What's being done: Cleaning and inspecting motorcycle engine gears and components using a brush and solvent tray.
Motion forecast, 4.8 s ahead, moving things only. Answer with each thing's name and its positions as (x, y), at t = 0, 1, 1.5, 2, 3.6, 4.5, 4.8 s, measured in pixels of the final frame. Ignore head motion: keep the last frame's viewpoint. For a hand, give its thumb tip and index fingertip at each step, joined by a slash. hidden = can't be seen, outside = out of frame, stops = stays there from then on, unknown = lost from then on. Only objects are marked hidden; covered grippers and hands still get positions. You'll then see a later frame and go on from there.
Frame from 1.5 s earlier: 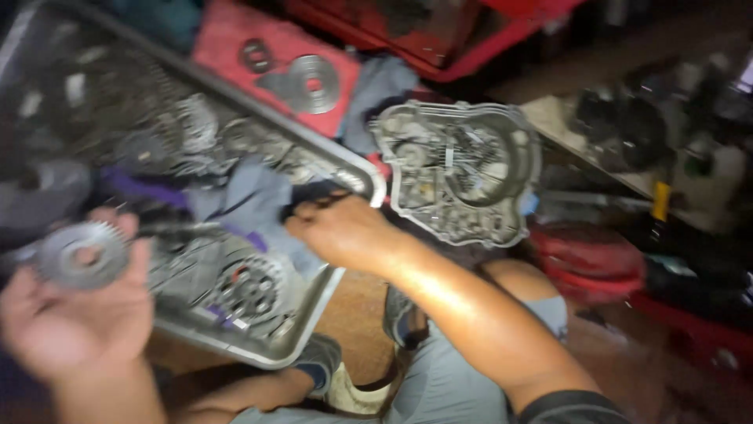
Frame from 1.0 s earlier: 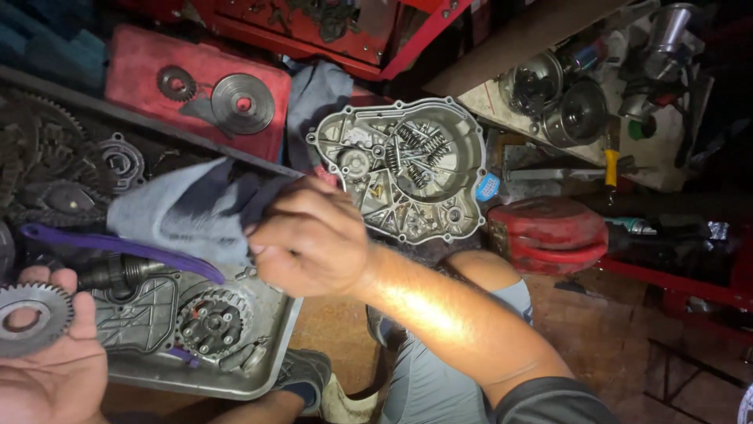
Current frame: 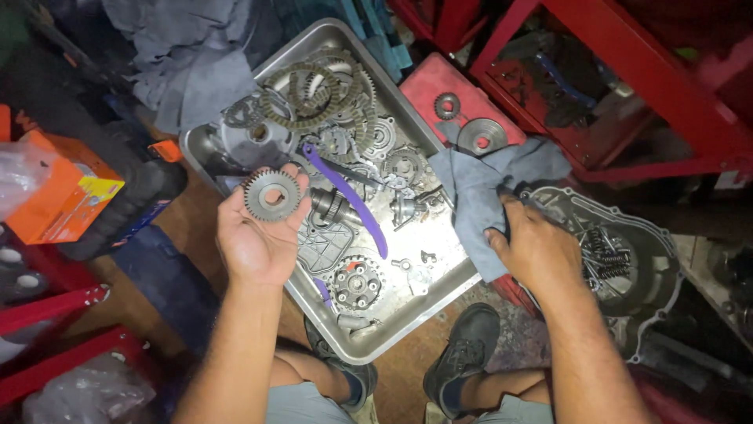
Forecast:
steel spur gear: (272, 196) (253, 196) (261, 193) (272, 185) outside outside hidden
blue-gray stained rag: (488, 188) (545, 188) (505, 153) (505, 153) (505, 153) hidden hidden
left hand: (238, 186)/(267, 169) (217, 193)/(254, 172) (230, 187)/(257, 170) (239, 177)/(284, 163) outside unknown
right hand: (492, 236)/(503, 200) (590, 205)/(600, 212) (512, 206)/(533, 170) (520, 204)/(535, 171) outside outside unknown

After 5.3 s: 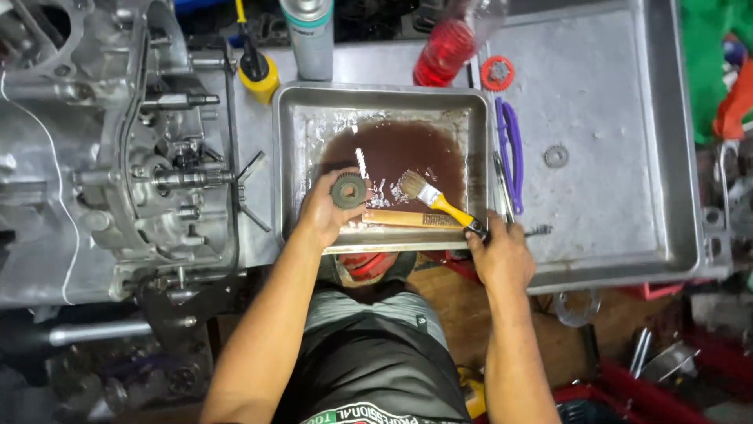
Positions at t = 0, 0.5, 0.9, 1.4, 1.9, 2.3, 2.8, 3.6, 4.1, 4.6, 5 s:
steel spur gear: (348, 191) (358, 179) (368, 176) (365, 171) (357, 172) (360, 170) (359, 171) (365, 171) stops
yellow-handled paintbrush: (439, 203) (414, 184) (424, 176) (400, 176) (409, 168) (389, 180) (378, 190) (387, 181) (386, 183) (398, 171) (404, 178)
left hand: (337, 173)/(355, 171) (346, 162)/(357, 164) (354, 157)/(365, 162) (354, 154)/(363, 159) (342, 155)/(356, 159) (343, 154)/(349, 161) (344, 154)/(350, 160) (357, 154)/(366, 155) (363, 150)/(370, 161) (355, 143)/(354, 152) (363, 141)/(364, 153)
right hand: (471, 238)/(486, 223) (415, 193)/(424, 177) (399, 178)/(403, 161) (390, 182)/(385, 159) (402, 175)/(395, 161) (389, 182)/(387, 174) (387, 189)/(385, 177) (393, 191)/(391, 177) (388, 185)/(386, 176) (400, 172)/(398, 159) (391, 175)/(397, 159)

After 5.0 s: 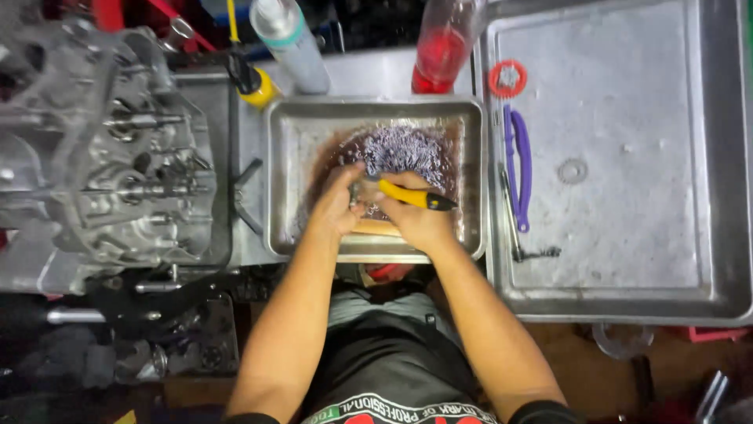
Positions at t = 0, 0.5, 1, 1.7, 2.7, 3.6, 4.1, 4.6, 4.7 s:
yellow-handled paintbrush: (401, 193) (388, 195) (370, 195) (386, 189) (380, 203) (380, 203) (392, 209) (382, 199) (386, 190)
left hand: (356, 157)/(361, 167) (333, 155)/(354, 161) (336, 153)/(367, 161) (347, 163)/(365, 156) (351, 166)/(367, 157) stops
right hand: (381, 193)/(387, 176) (374, 198)/(373, 182) (368, 201)/(366, 188) (377, 208)/(377, 196) (381, 206)/(379, 194) (377, 210)/(372, 196) (384, 206)/(383, 192) (377, 203)/(374, 186) (378, 200)/(375, 186)

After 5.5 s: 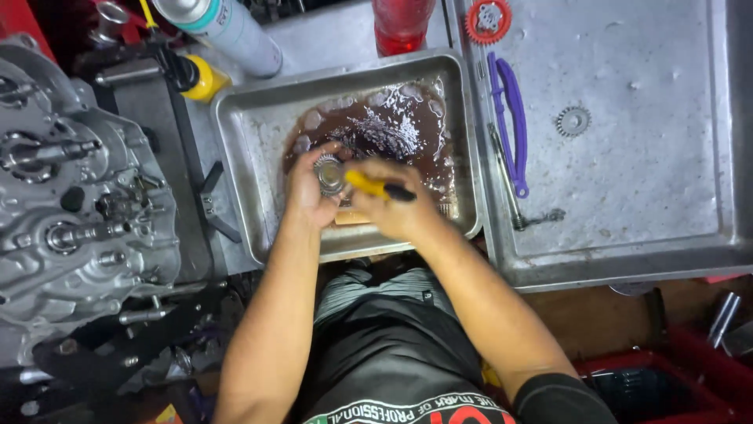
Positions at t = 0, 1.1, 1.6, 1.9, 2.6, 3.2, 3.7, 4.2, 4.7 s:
steel spur gear: (329, 174) (334, 158) (335, 165) (338, 152) (332, 148) (326, 148) (345, 163) (344, 163) (338, 166)
yellow-handled paintbrush: (365, 184) (355, 175) (372, 176) (356, 199) (367, 216) (394, 186) (369, 164) (375, 170) (369, 181)
left hand: (318, 139)/(338, 141) (323, 143)/(348, 143) (324, 136)/(344, 136) (321, 133)/(345, 128) (309, 139)/(327, 117) (307, 135)/(324, 119) (329, 137)/(349, 132) (336, 146)/(352, 139) (328, 145)/(342, 141)
right hand: (349, 187)/(346, 165) (351, 190)/(347, 173) (357, 183)/(351, 162) (349, 199)/(343, 180) (353, 218)/(347, 205) (385, 189)/(387, 180) (361, 180)/(360, 162) (362, 177)/(360, 158) (363, 185)/(361, 165)

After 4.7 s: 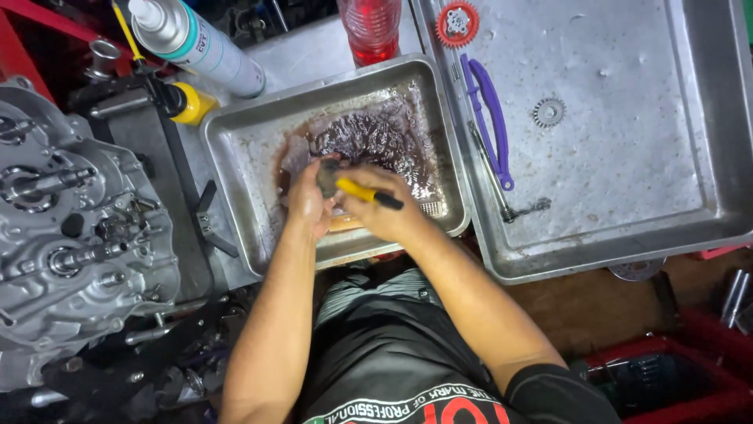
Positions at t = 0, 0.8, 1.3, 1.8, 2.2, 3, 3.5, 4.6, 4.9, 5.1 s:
steel spur gear: (327, 178) (331, 168) (325, 172) (328, 174) (329, 185) (321, 170) (320, 166) (327, 152) stops
yellow-handled paintbrush: (355, 188) (350, 192) (349, 181) (354, 191) (350, 190) (363, 162) (361, 182) (362, 167) (360, 166) (352, 176)
left hand: (315, 158)/(329, 153) (312, 158)/(334, 146) (316, 160)/(335, 147) (314, 148)/(336, 152) (320, 154)/(333, 166) (302, 152)/(326, 153) (305, 146)/(331, 138) (314, 137)/(338, 125) (311, 136)/(337, 123) (314, 141)/(342, 127)
right hand: (351, 193)/(347, 174) (344, 193)/(339, 174) (342, 198)/(338, 181) (351, 195)/(346, 178) (339, 197)/(331, 181) (354, 175)/(346, 155) (353, 194)/(344, 174) (353, 179)/(347, 159) (350, 183)/(343, 163) (348, 185)/(338, 164)

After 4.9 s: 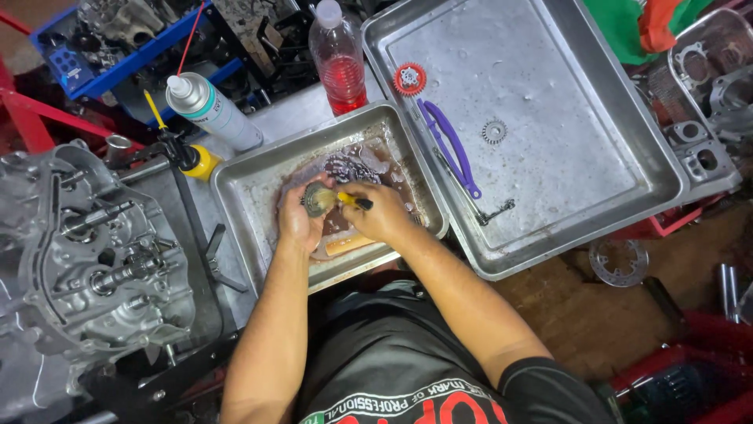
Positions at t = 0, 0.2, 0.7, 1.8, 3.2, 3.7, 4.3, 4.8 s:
yellow-handled paintbrush: (345, 198) (339, 207) (331, 213) (352, 190) (359, 195) (351, 193) (342, 190) (345, 209)
left hand: (301, 185)/(322, 173) (304, 188)/(327, 175) (317, 189)/(335, 178) (300, 185)/(316, 192) (327, 209)/(335, 204) unknown
right hand: (338, 213)/(331, 197) (337, 215)/(326, 198) (332, 220)/(328, 207) (346, 200)/(341, 186) (343, 205)/(342, 192) (344, 204)/(337, 189) (331, 207)/(333, 191) (326, 219)/(321, 203)

